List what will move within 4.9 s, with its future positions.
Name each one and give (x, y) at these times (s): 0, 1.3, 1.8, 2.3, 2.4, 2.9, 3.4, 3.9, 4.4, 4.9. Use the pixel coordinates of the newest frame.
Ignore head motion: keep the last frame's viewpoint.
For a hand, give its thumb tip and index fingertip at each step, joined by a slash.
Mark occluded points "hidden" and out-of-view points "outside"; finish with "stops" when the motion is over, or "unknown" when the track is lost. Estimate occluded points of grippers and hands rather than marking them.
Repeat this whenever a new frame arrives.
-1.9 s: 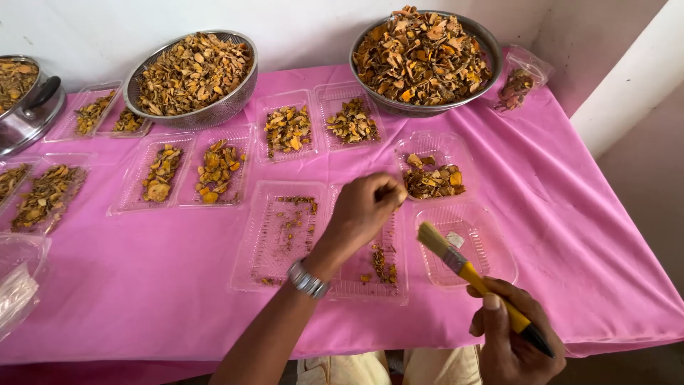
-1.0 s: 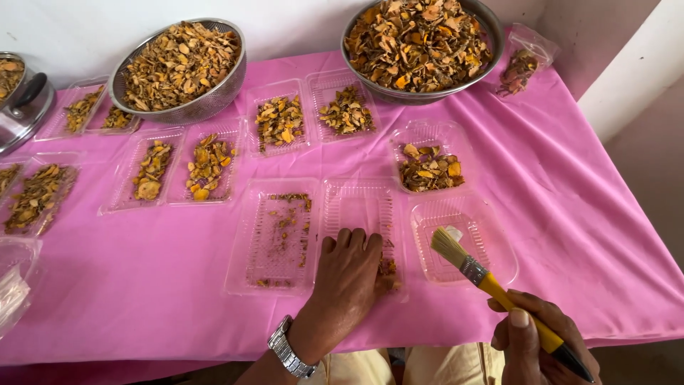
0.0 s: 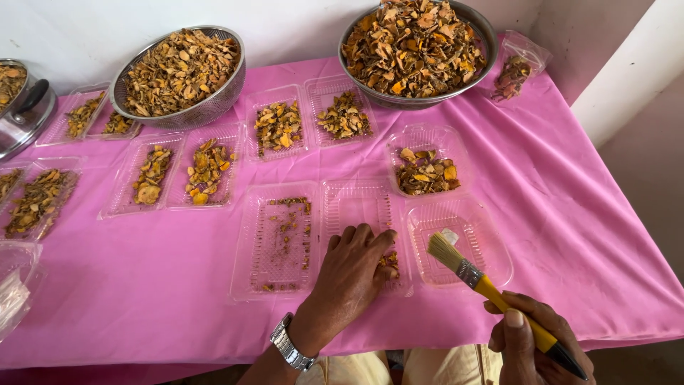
left hand: (379, 270)/(391, 242) (372, 265)/(373, 258) (381, 265)/(386, 260) (358, 272)/(358, 261) (373, 279)/(366, 261) (357, 264)/(368, 256) (363, 265)/(367, 253) (343, 268)/(362, 254) (374, 268)/(352, 258) (348, 264)/(356, 261)

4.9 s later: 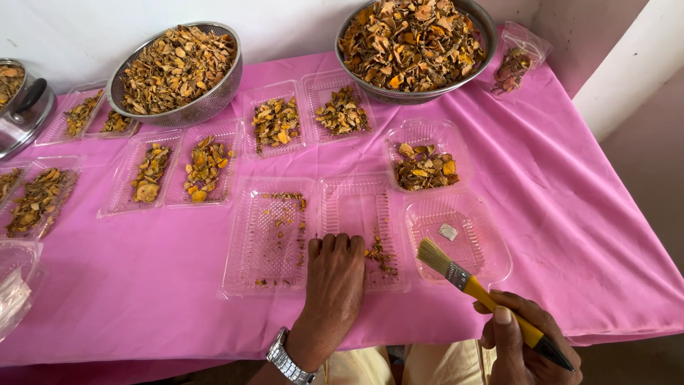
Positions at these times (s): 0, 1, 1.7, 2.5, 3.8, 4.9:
yellow-handled paintbrush: (491, 303) (474, 303) (472, 303) (434, 296) (500, 305) (495, 301)
small dried turmeric bit: hidden hidden hidden (360, 242) (408, 153) hidden
left hand: (347, 260)/(355, 257) (342, 262)/(361, 247) (357, 264)/(358, 257) (363, 241)/(366, 242) (404, 153)/(408, 160) (335, 269)/(346, 261)
right hand: (506, 305)/(496, 292) (486, 309)/(475, 296) (484, 307)/(475, 296) (446, 310)/(434, 294) (514, 311)/(505, 299) (510, 306)/(500, 295)

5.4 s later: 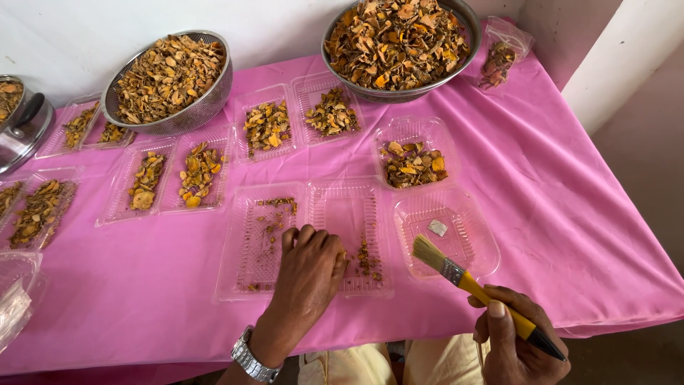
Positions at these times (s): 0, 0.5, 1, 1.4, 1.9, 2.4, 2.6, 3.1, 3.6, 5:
yellow-handled paintbrush: (484, 296) (483, 297) (483, 295) (484, 296) (485, 296) (421, 290) (426, 290) (490, 281) (507, 285) (345, 256)
small dried turmeric bit: hidden hidden hidden hidden (344, 254) (351, 244) (353, 244) (395, 169) hidden hidden
left hand: (337, 258)/(335, 260) (347, 268)/(343, 262) (344, 270)/(347, 266) (334, 272)/(347, 265) (339, 259)/(338, 260) (352, 249)/(356, 249) (352, 246)/(357, 245) (392, 180)/(396, 184) (400, 159)/(405, 165) (205, 285)/(207, 277)
right hand: (497, 300)/(489, 289) (497, 301)/(489, 291) (496, 300)/(489, 289) (496, 300)/(489, 289) (498, 300)/(491, 290) (433, 299)/(424, 287) (438, 297)/(427, 285) (508, 286)/(496, 278) (525, 295)/(513, 283) (362, 275)/(326, 256)

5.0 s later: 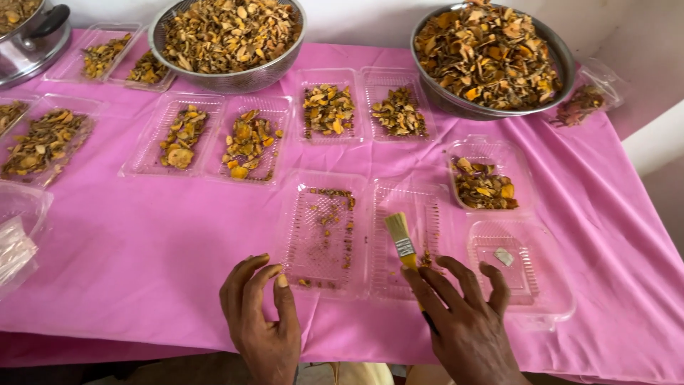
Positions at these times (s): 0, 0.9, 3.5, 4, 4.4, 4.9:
small clear zip bag: hidden hidden outside (91, 186) (382, 288) outside
left hand: (277, 277)/(278, 268) (277, 277)/(280, 267) outside (57, 212)/(57, 225) (336, 310)/(338, 307) (459, 366)/(447, 378)

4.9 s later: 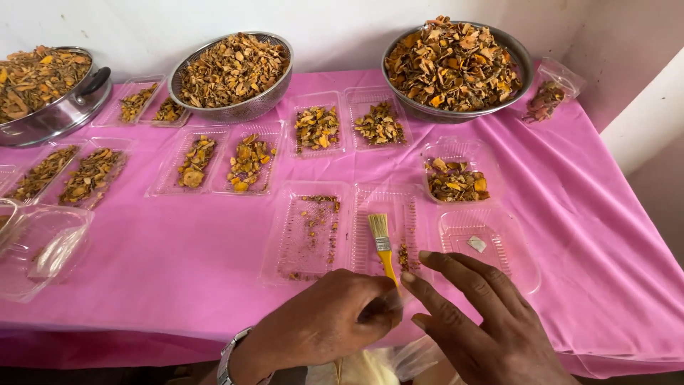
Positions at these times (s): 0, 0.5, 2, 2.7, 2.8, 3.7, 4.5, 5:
small clear zip bag: (404, 358) (407, 360) (429, 350) (448, 351) (453, 349) (448, 365) (465, 355) (460, 339)
left hand: (391, 315)/(380, 325) (387, 313)/(388, 322) (419, 318)/(437, 314) (441, 325)/(439, 329) (442, 333)/(436, 338) (457, 339)/(453, 345) (442, 369)/(470, 307) (408, 340)/(450, 270)
right hand: (415, 319)/(410, 281) (425, 315)/(422, 287) (439, 330)/(428, 319) (453, 342)/(434, 327) (458, 344)/(445, 336) (461, 378)/(445, 375) outside/(450, 339) (447, 381)/(425, 326)

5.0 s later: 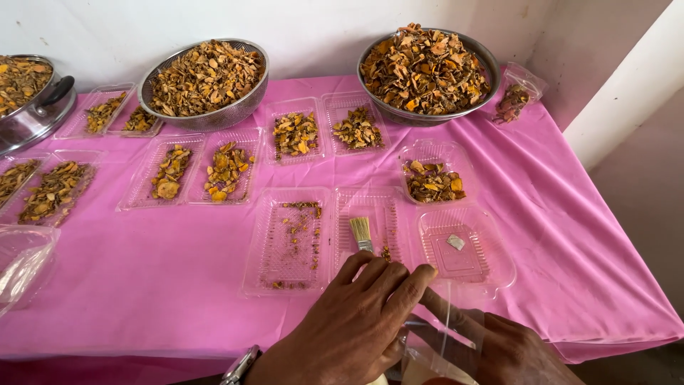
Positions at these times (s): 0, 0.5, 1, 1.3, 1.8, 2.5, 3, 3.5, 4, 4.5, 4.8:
small clear zip bag: (444, 337) (444, 206) (376, 152) (378, 161) (377, 165) (390, 174) (390, 178) (391, 174) (389, 171) (392, 178) (395, 182)
pinch of dried turmeric slices: hidden hidden (424, 171) (424, 171) (420, 176) (430, 176) (431, 171) (428, 169) (430, 169) (448, 144) (427, 163)
left hand: (394, 341)/(431, 271) (429, 224)/(420, 177) (373, 172)/(359, 138) (377, 181)/(359, 147) (383, 182)/(359, 150) (395, 186)/(376, 166) (392, 199)/(380, 166) (399, 200)/(389, 162) (405, 191)/(390, 161) (404, 203)/(387, 162) (407, 206)/(398, 170)
right hand: (433, 379)/(410, 326) (429, 255)/(412, 216) (447, 164)/(444, 136) (461, 170)/(451, 148) (426, 200)/(420, 176) (429, 198)/(425, 181) (440, 179)/(434, 163) (434, 175)/(431, 161) (438, 167)/(435, 157) (466, 147)/(453, 139) (444, 153)/(428, 155)

